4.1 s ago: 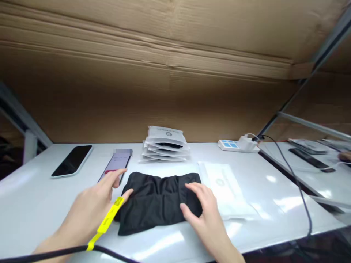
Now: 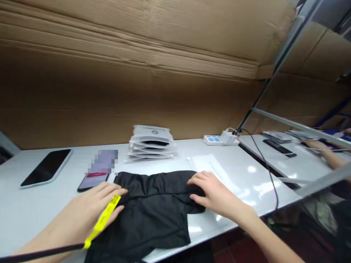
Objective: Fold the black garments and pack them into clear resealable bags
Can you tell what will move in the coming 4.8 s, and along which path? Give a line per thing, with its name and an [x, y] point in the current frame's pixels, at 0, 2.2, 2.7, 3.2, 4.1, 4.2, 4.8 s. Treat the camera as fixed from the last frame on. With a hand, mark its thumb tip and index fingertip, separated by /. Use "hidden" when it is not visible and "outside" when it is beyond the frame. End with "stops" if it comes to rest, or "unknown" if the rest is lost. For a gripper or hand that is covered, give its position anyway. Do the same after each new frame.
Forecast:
black garment: [154, 210] [154, 205] [159, 193] [163, 189] [160, 192] [161, 193] [153, 194]
right hand: [193, 196]/[188, 189] [182, 226]/[183, 230] [198, 167]/[198, 170] [205, 182]/[204, 174] [216, 190]/[214, 183] [212, 190]/[211, 181] [191, 178]/[188, 166]

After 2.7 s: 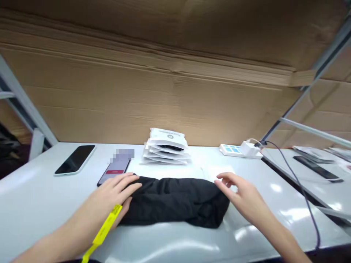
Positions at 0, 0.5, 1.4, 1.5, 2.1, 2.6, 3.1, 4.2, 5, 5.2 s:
black garment: [173, 201] [175, 197] [174, 200] [174, 201] [166, 201] [164, 203] [167, 202] [148, 208] [159, 206] [158, 210]
left hand: [128, 197]/[142, 187] [175, 246]/[191, 211] [175, 233]/[188, 202] [176, 239]/[190, 207] [182, 253]/[193, 222] [164, 220]/[173, 210] [172, 228]/[186, 203] [136, 193]/[136, 201] [151, 198]/[149, 182] [152, 210]/[157, 201]
right hand: [216, 180]/[215, 182] [222, 197]/[221, 188] [236, 209]/[233, 200] [231, 208]/[229, 196] [208, 190]/[204, 176] [199, 198]/[190, 191] [201, 202]/[196, 189] [153, 202]/[146, 183] [201, 191]/[200, 182] [214, 196]/[218, 187]

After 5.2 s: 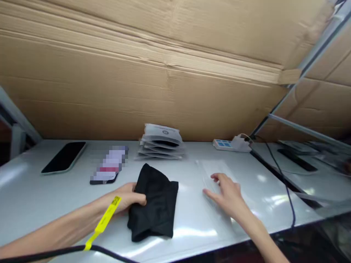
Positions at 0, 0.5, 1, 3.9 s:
black garment: [155, 203] [167, 225] [186, 223] [166, 219]
frosted resealable bag: [222, 183] [226, 186] [202, 183] [176, 198]
left hand: [148, 204]/[153, 195] [169, 217]/[176, 210] [191, 202]/[193, 198] [175, 193]/[182, 201]
right hand: [207, 187]/[211, 180] [211, 181]/[214, 189] [200, 203]/[197, 205] [192, 241]/[181, 240]

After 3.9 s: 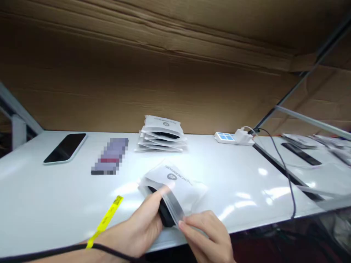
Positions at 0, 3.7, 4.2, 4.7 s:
black garment: [166, 208] [211, 152] stops
frosted resealable bag: [175, 188] [210, 149] stops
black cable with yellow tag: [89, 245] [89, 245] [89, 245] [136, 231]

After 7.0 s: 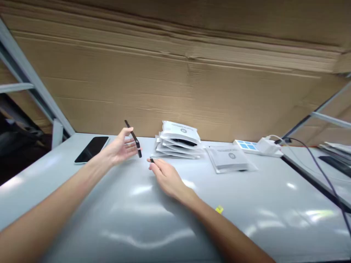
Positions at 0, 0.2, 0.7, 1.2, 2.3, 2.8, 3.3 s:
smartphone with lit screen: hidden [134, 143] [135, 144] [135, 146] [129, 155] [130, 156] [131, 157]
black cable with yellow tag: [217, 212] [215, 209] [213, 210] [219, 212] [152, 232] [139, 236] [142, 234]
right hand: [152, 163]/[146, 171] [150, 160]/[144, 173] [148, 161]/[142, 173] [145, 165]/[146, 172] [157, 173]/[157, 177] [159, 257]/[156, 249] outside/[157, 249]

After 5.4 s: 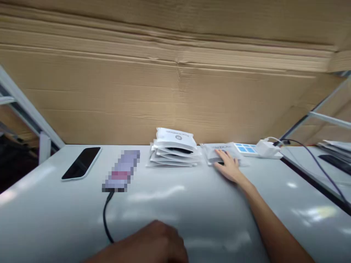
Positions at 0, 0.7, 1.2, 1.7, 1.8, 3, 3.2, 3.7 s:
black cable with yellow tag: [109, 234] [125, 257] stops
black garment: [179, 150] [175, 166] [174, 218] [179, 218] [177, 219] [171, 207] stops
frosted resealable bag: [176, 139] [175, 163] [176, 217] [177, 219] [174, 220] [253, 205] [247, 201] [245, 197]
left hand: outside [166, 185]/[166, 183] [161, 193]/[151, 185] unknown
right hand: [215, 160]/[213, 150] [178, 164]/[183, 171] [175, 211]/[182, 224] [190, 203]/[187, 191] [191, 203]/[186, 191] [263, 202]/[261, 187] [230, 208]/[230, 190] [240, 210]/[237, 197]

